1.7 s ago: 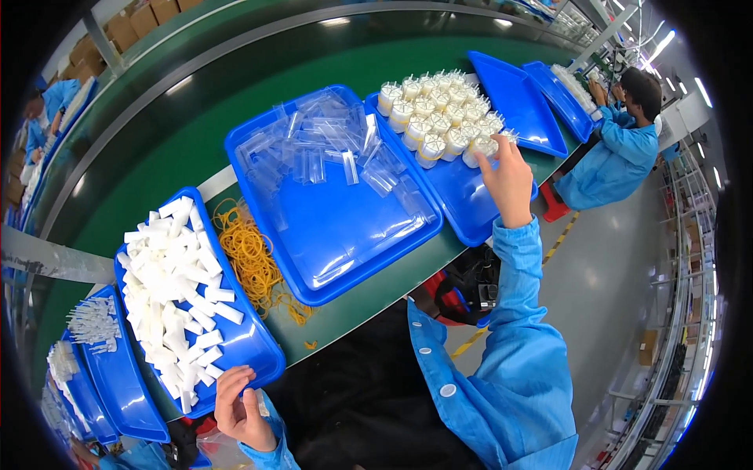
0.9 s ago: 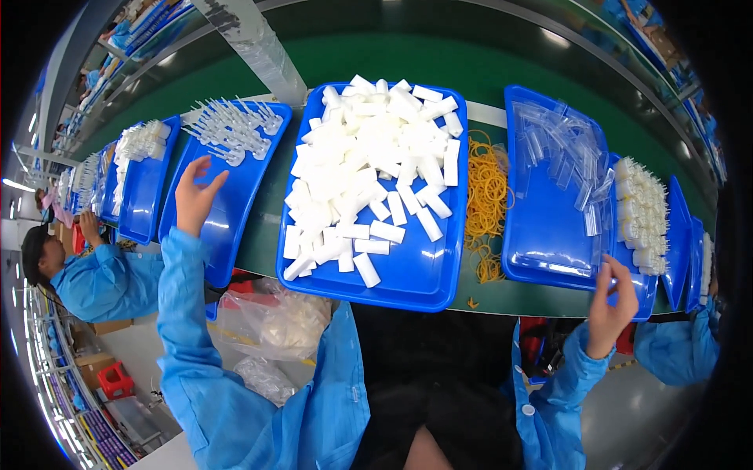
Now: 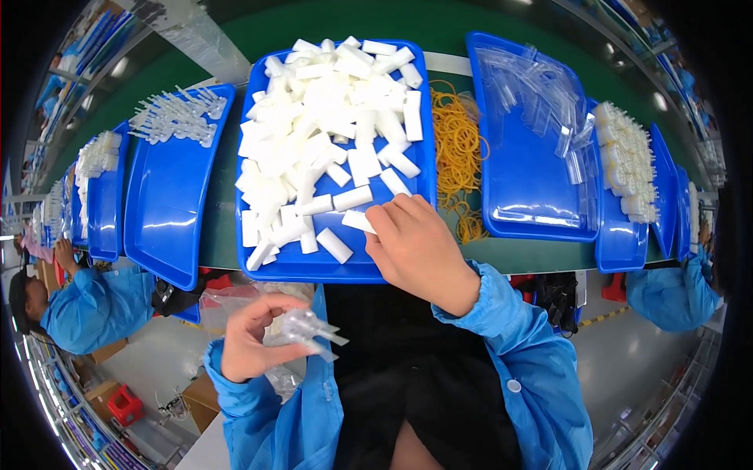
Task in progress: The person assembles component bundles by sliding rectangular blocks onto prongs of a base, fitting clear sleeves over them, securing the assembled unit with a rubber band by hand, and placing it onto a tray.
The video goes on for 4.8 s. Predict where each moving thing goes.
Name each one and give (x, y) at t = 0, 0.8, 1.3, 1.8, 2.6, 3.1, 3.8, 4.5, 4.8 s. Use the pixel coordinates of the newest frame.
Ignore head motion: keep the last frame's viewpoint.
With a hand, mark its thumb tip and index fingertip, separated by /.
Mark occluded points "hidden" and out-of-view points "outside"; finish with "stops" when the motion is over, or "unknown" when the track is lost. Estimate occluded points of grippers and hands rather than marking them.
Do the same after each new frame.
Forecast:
white pronged base: (308, 330) (385, 302) (377, 302) (373, 304) (339, 292) (338, 286) (358, 296) (368, 302) (369, 304)
white rectangular block: (359, 221) (469, 293) (451, 295) (405, 307) (358, 306) (361, 288) (377, 286) (385, 284) (387, 283)
white rectangular block: (395, 184) (395, 184) (395, 184) (395, 184) (397, 202) (418, 225) (453, 265) (429, 284) (432, 281)
left hand: (313, 361)/(305, 310) (392, 333)/(368, 268) (395, 331)/(364, 274) (390, 339)/(364, 280) (320, 306)/(329, 278) (329, 304)/(325, 256) (352, 316)/(345, 285) (373, 324)/(361, 291) (377, 324)/(363, 293)
right hand: (377, 237)/(376, 222) (480, 292)/(478, 273) (460, 292)/(455, 281) (425, 309)/(437, 299) (400, 215)/(412, 194) (391, 265)/(396, 241) (469, 258)/(461, 246) (443, 282)/(443, 267) (443, 280)/(441, 264)

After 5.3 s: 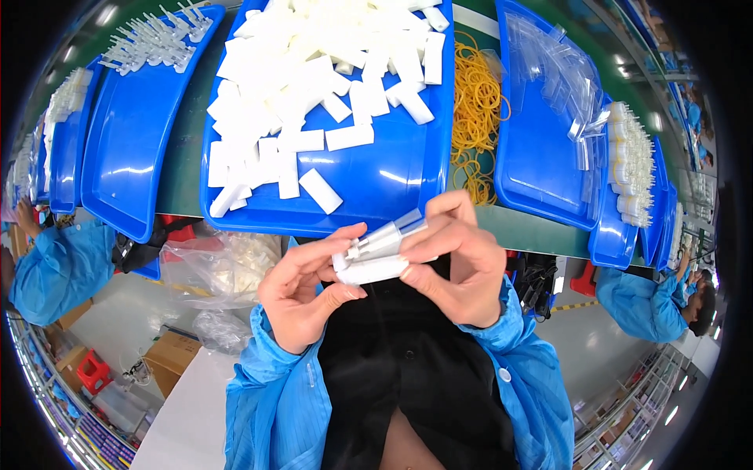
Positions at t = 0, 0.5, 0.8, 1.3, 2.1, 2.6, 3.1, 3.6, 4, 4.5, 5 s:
white pronged base: (351, 261) (269, 258) (275, 251) (336, 254) (352, 258) (343, 264) (334, 260) (337, 258) (331, 262) (299, 260) (323, 254)
white rectangular block: (378, 240) (276, 249) (284, 241) (358, 236) (371, 234) (365, 241) (356, 235) (362, 235) (354, 245) hidden hidden
white rectangular block: (374, 269) (297, 270) (303, 260) (372, 259) hidden hidden hidden hidden hidden hidden hidden
white rectangular block: (320, 192) (320, 192) (364, 178) (456, 220) (435, 235) (425, 230) (411, 238) (377, 260) (359, 270) (331, 271) (355, 261)
white rectangular block: (349, 137) (349, 137) (349, 137) (349, 137) (349, 137) (349, 137) (349, 137) (349, 137) (349, 137) (357, 146) (363, 151)
left hand: (362, 292)/(344, 240) (233, 263)/(252, 222) (243, 248)/(270, 210) (341, 282)/(321, 214) (362, 286)/(333, 224) (358, 296)/(324, 236) (351, 291)/(323, 236) (354, 287)/(326, 233) (347, 291)/(326, 230) (289, 282)/(286, 240) (318, 269)/(316, 221)
right hand: (399, 274)/(413, 256) (327, 189)/(344, 165) (362, 179)/(371, 166) (473, 185)/(468, 193) (462, 214)/(437, 205) (446, 214)/(442, 205) (435, 221)/(440, 208) (394, 259)/(404, 243) (379, 273)/(391, 255) (367, 157)/(370, 133) (375, 167)/(383, 155)

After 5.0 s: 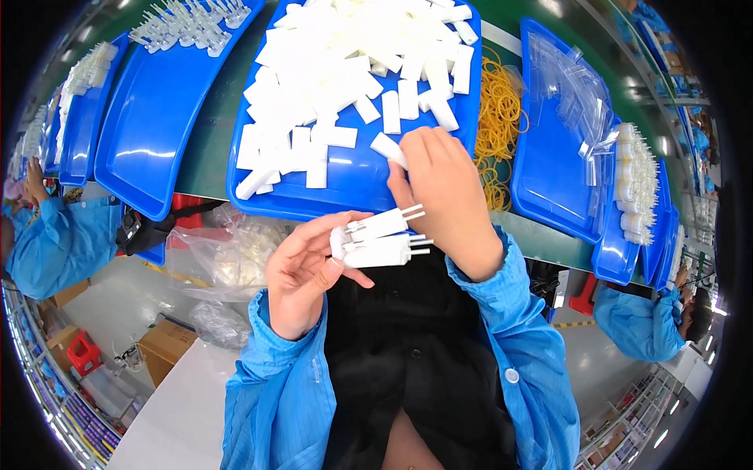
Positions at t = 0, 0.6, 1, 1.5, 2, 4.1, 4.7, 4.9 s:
white pronged base: (348, 243) (359, 244) (384, 249) (388, 252) (387, 253) (350, 230) (367, 248) (367, 252)
white rectangular block: (391, 150) (489, 211) (482, 233) (484, 234) (468, 243) hidden hidden hidden
white rectangular block: hidden hidden hidden hidden hidden (468, 216) (444, 238) (447, 235)
left hand: (343, 258)/(343, 212) (353, 263)/(350, 225) (388, 271)/(377, 217) (393, 277)/(384, 228) (394, 282)/(383, 234) (353, 258)/(345, 218) (379, 276)/(366, 239) (377, 281)/(359, 237)
right hand: (400, 166)/(410, 155) (499, 196)/(504, 185) (503, 198)/(495, 209) (508, 192)/(495, 212) (489, 199)/(489, 221) (491, 205)/(471, 194) (465, 226)/(460, 214) (469, 223)/(465, 211)

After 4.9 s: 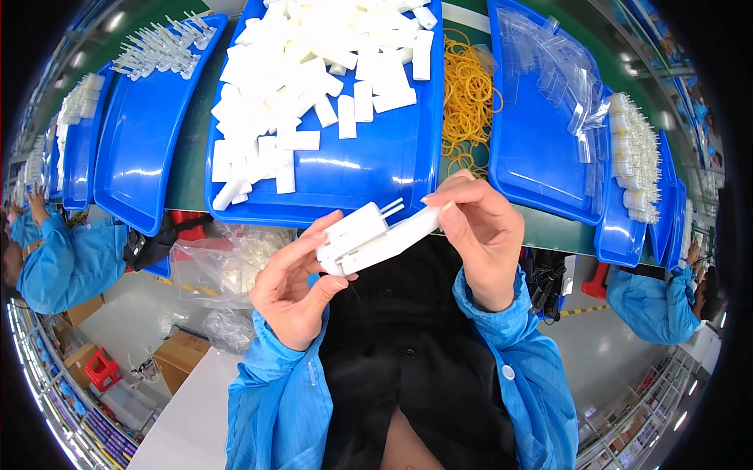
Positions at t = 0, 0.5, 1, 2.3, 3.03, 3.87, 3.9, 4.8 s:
white pronged base: (334, 251) (344, 252) (342, 242) (354, 247) (349, 240) (348, 240) (348, 240) (334, 239)
white rectangular block: (414, 228) (367, 262) (365, 252) hidden hidden hidden hidden hidden
clear plastic sleeve: hidden hidden (586, 126) (459, 236) (437, 238) (433, 232) (433, 233) (412, 264)
left hand: (347, 280)/(325, 237) (346, 279)/(326, 233) (338, 265)/(321, 222) (363, 275)/(349, 237) (347, 260)/(347, 231) (349, 263)/(350, 236) (349, 262)/(352, 235) (379, 280)/(376, 254)
right hand: (437, 214)/(432, 201) (399, 264)/(413, 250) (579, 121)/(594, 125) (477, 231)/(470, 215) (453, 232)/(447, 219) (443, 230)/(442, 217) (442, 232)/(442, 218) (422, 274)/(430, 258)

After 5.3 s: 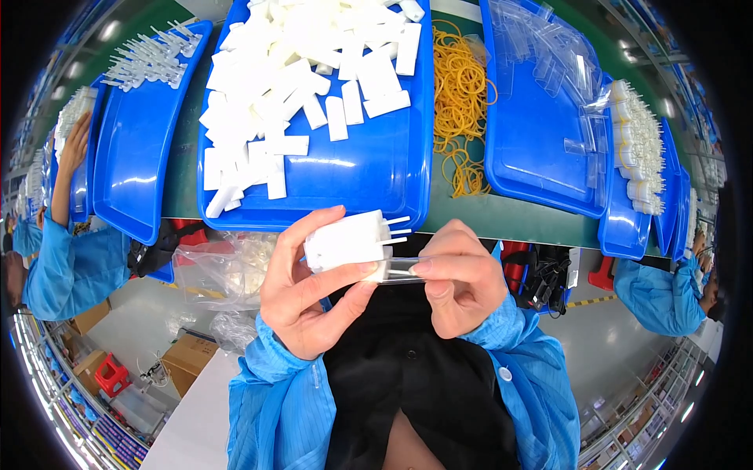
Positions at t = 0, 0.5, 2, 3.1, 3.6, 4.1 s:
white pronged base: (322, 250) (337, 259) (355, 273) (354, 256) (353, 252) (363, 257)
clear plastic sleeve: (406, 270) (416, 263) (405, 281) (398, 285) (399, 269) (402, 274)
clear plastic sleeve: (580, 147) (580, 147) (580, 147) (574, 141) (530, 168) (469, 236)
left hand: (371, 283)/(371, 265) (359, 290)/(349, 265) (366, 310)/(350, 241) (350, 279)/(350, 220) (358, 280)/(353, 242) (367, 283)/(365, 247)
right hand: (415, 278)/(423, 263) (419, 269)/(422, 253) (418, 296)/(429, 256) (576, 152)/(582, 139) (545, 180)/(543, 161) (478, 248)/(473, 217)

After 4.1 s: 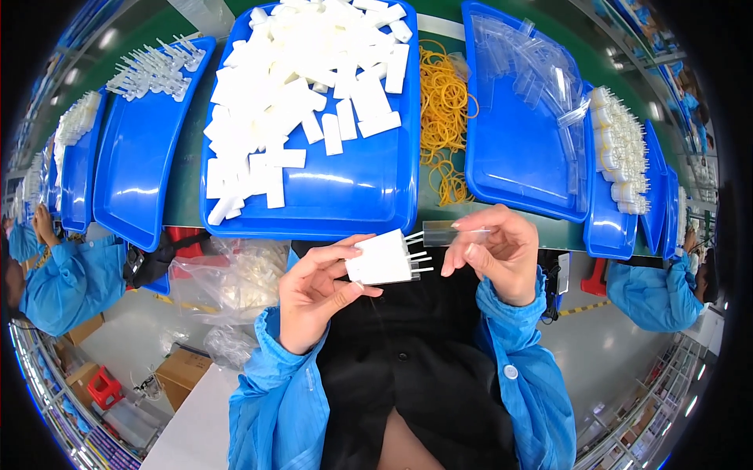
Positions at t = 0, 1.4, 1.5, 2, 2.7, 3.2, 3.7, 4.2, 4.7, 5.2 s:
white pronged base: (356, 262) (336, 256) (333, 254) (329, 252) (337, 261) (327, 264) (332, 268) (336, 271) (336, 276) (339, 277)
clear plastic sleeve: (453, 233) (417, 244) (414, 243) (405, 257) (419, 270) (413, 273) (418, 270) (428, 267) (429, 265) (411, 269)
left hand: (361, 287)/(359, 253) (346, 282)/(333, 251) (345, 282)/(332, 252) (365, 292)/(361, 263) (374, 301)/(380, 282) (375, 298)/(375, 281) (376, 298)/(383, 284) (363, 302)/(362, 283) (352, 308)/(332, 255) (350, 306)/(337, 248)
right hand: (465, 250)/(458, 221) (437, 251)/(420, 240) (435, 249)/(419, 239) (424, 267)/(417, 254) (434, 288)/(435, 271) (432, 298)/(425, 278) (438, 291)/(437, 275) (435, 285)/(434, 269) (437, 282)/(421, 261) (430, 285)/(422, 260)

